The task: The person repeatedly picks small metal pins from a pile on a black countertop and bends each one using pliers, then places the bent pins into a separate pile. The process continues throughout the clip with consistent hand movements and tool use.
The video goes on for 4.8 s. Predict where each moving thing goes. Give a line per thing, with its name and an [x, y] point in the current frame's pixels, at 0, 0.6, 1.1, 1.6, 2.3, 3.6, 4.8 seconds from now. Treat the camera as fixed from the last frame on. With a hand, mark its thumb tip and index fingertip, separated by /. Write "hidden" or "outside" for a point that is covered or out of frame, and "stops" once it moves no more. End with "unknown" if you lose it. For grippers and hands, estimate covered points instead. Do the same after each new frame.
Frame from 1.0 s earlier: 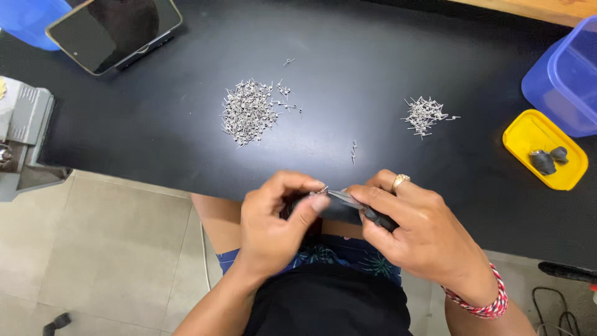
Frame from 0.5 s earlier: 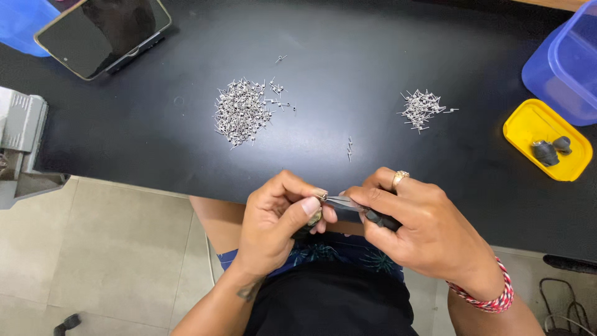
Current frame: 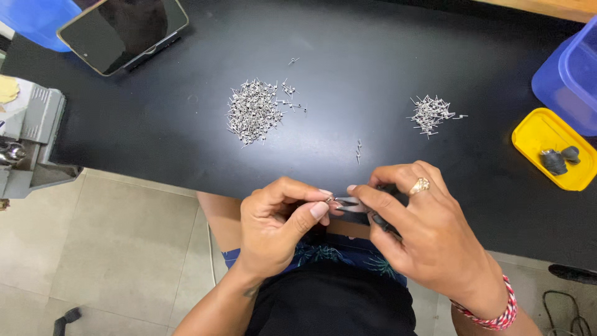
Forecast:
black-handled pliers: [368, 209] [399, 166] [385, 187] [370, 193] [394, 185] [376, 197] [380, 208]
black-handled pin holder tool: [300, 210] [250, 171] [282, 188] [316, 188] [328, 204] [319, 209] [306, 209]
small metal pin: [358, 157] [358, 157] [359, 180] [358, 182] [356, 191] [333, 179] [338, 187]
left hand: [323, 205]/[324, 199] [280, 155]/[272, 150] [293, 178]/[295, 172] [317, 187]/[323, 175] [350, 198]/[345, 194] [326, 182]/[330, 181] [334, 201]/[334, 193]
right hand: [373, 212]/[354, 192] [396, 176]/[396, 164] [395, 192]/[378, 181] [382, 193]/[366, 186] [364, 191]/[371, 183] [375, 204]/[354, 188] [379, 215]/[363, 197]

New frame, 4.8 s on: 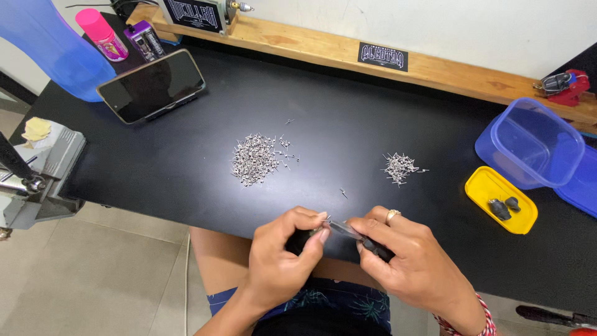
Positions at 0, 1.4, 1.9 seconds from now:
black-handled pliers: [362, 240] [360, 244] [367, 221]
black-handled pin holder tool: [300, 239] [292, 240] [252, 207]
left hand: [324, 232]/[324, 225] [323, 233]/[323, 232] [281, 196]/[280, 194]
right hand: [361, 247]/[348, 230] [363, 244]/[346, 224] [365, 229]/[364, 220]

